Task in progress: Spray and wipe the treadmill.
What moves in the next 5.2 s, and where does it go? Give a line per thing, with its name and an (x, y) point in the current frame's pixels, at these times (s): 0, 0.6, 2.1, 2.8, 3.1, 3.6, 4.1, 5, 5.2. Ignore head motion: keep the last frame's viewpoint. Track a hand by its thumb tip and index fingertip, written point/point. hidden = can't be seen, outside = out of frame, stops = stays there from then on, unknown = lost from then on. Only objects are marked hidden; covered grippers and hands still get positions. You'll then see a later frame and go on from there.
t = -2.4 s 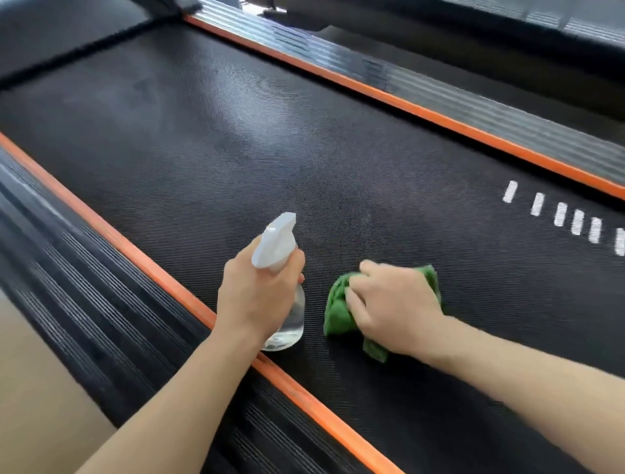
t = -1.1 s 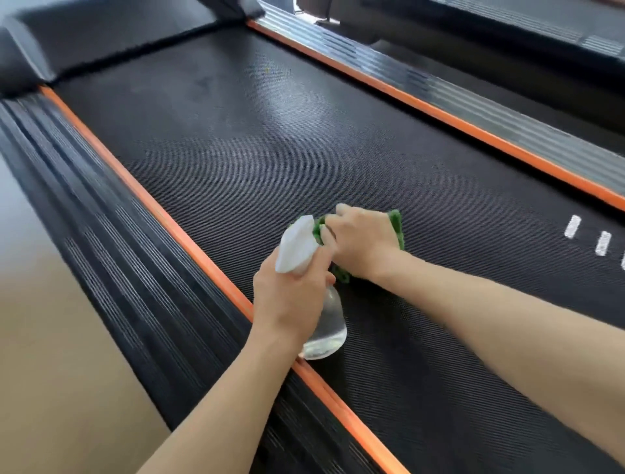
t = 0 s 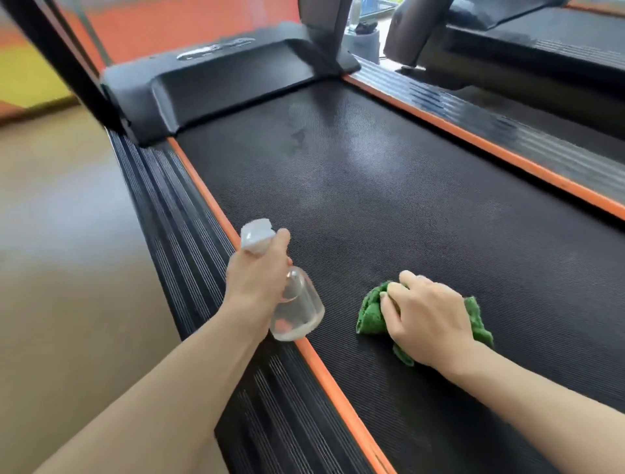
clear spray bottle with white trigger head: (285, 288) (237, 331) (296, 363) (311, 352) (311, 355) (331, 353) (295, 342) (236, 294) (235, 297)
green cleaning cloth: (415, 321) (331, 270) (401, 379) (409, 391) (399, 257) (442, 316) (395, 385) (328, 278) (319, 250)
left hand: (288, 232)/(292, 256) (251, 261)/(257, 284) (317, 292)/(318, 324) (338, 286)/(338, 309) (337, 288)/(337, 318) (359, 289)/(356, 318) (322, 278)/(319, 303) (258, 236)/(255, 271) (254, 245)/(252, 277)
right hand: (387, 293)/(403, 310) (303, 249)/(317, 258) (360, 360)/(382, 367) (370, 370)/(393, 380) (379, 231)/(386, 244) (417, 286)/(429, 301) (356, 374)/(379, 386) (304, 260)/(319, 271) (292, 228)/(306, 239)

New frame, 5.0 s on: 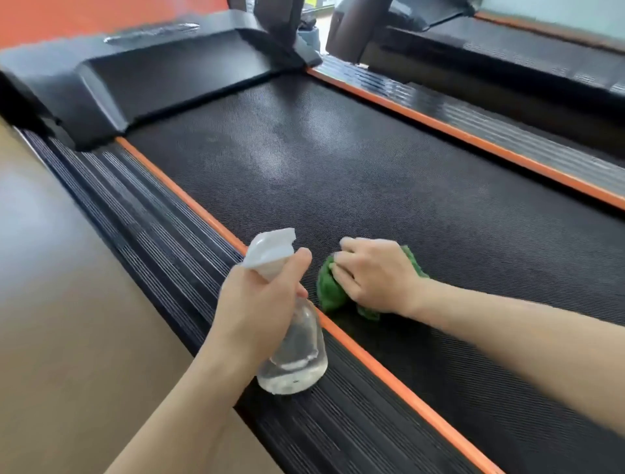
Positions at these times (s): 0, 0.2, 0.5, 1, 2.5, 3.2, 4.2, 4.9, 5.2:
clear spray bottle with white trigger head: (288, 318) (290, 323) (260, 361) (298, 255) (222, 194) (217, 191) (182, 170) (152, 170) (181, 156)
green cleaning cloth: (363, 281) (340, 252) (412, 343) (374, 264) (342, 267) (310, 229) (273, 224) (268, 221) (275, 225)
left hand: (303, 246)/(303, 287) (304, 256)/(304, 295) (289, 283)/(283, 327) (328, 199)/(319, 230) (235, 155)/(239, 175) (227, 155)/(232, 166) (189, 120)/(199, 146) (163, 118)/(168, 148) (198, 108)/(202, 138)
right hand: (334, 265)/(350, 275) (308, 232)/(322, 243) (376, 325)/(391, 341) (353, 235)/(365, 252) (313, 251)/(328, 263) (282, 214)/(297, 225) (236, 219)/(255, 227) (236, 216)/(252, 224) (242, 223)/(260, 228)

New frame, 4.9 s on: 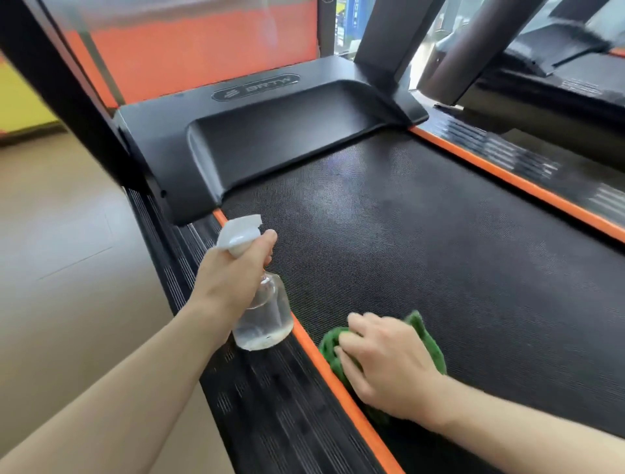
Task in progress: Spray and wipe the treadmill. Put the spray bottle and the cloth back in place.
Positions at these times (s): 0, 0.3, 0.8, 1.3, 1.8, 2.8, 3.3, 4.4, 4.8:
clear spray bottle with white trigger head: (256, 288) (288, 271) (244, 253) (216, 264) (212, 260) (208, 267) (201, 267) outside outside
green cleaning cloth: (379, 360) (388, 368) (344, 242) (315, 274) (268, 208) (264, 210) (297, 260) (26, 315) (29, 324)
left hand: (276, 228)/(275, 258) (316, 217)/(312, 247) (262, 201)/(262, 226) (222, 213)/(232, 236) (218, 211)/(230, 233) (206, 214)/(220, 243) (198, 215)/(213, 235) outside/(6, 299) outside
right hand: (338, 344)/(358, 358) (345, 354)/(367, 366) (319, 222)/(329, 234) (282, 269)/(298, 276) (243, 193)/(253, 202) (230, 203)/(242, 210) (260, 246)/(275, 253) (6, 276)/(57, 279) (19, 250)/(37, 269)

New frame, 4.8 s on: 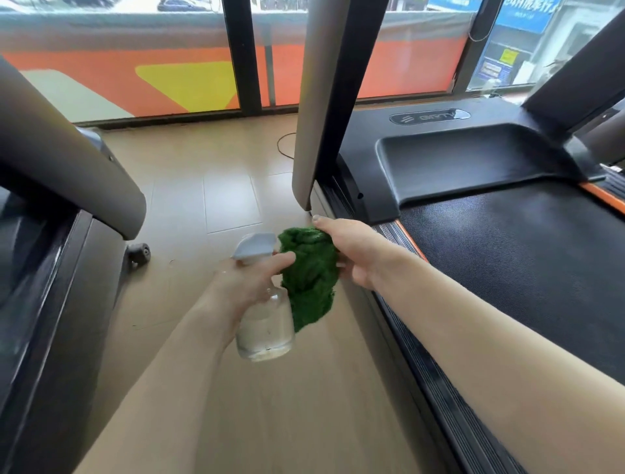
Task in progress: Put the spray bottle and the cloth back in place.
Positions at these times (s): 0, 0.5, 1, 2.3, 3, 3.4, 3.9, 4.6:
clear spray bottle with white trigger head: (262, 301) (244, 295) (216, 274) hidden outside outside outside outside
green cleaning cloth: (310, 274) (292, 304) (249, 275) outside outside outside outside outside
left hand: (298, 254)/(286, 259) (263, 258)/(258, 257) (231, 225)/(226, 229) outside outside outside outside outside
right hand: (312, 218)/(309, 234) (301, 273)/(314, 254) (266, 252)/(281, 254) outside outside outside outside outside

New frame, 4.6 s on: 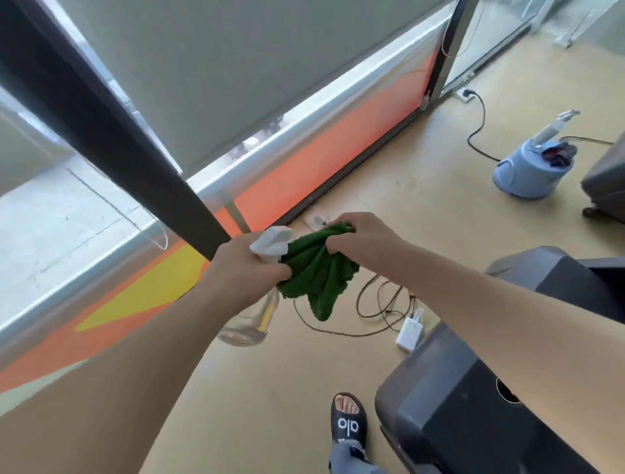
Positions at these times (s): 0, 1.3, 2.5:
clear spray bottle with white trigger head: (254, 291) (486, 64) (554, 136)
green cleaning cloth: (318, 267) (520, 75) (559, 160)
left hand: (285, 268)/(274, 263) (507, 62)/(503, 60) (567, 139)/(567, 134)
right hand: (331, 243)/(324, 237) (541, 71)/(543, 72) (576, 155)/(576, 148)

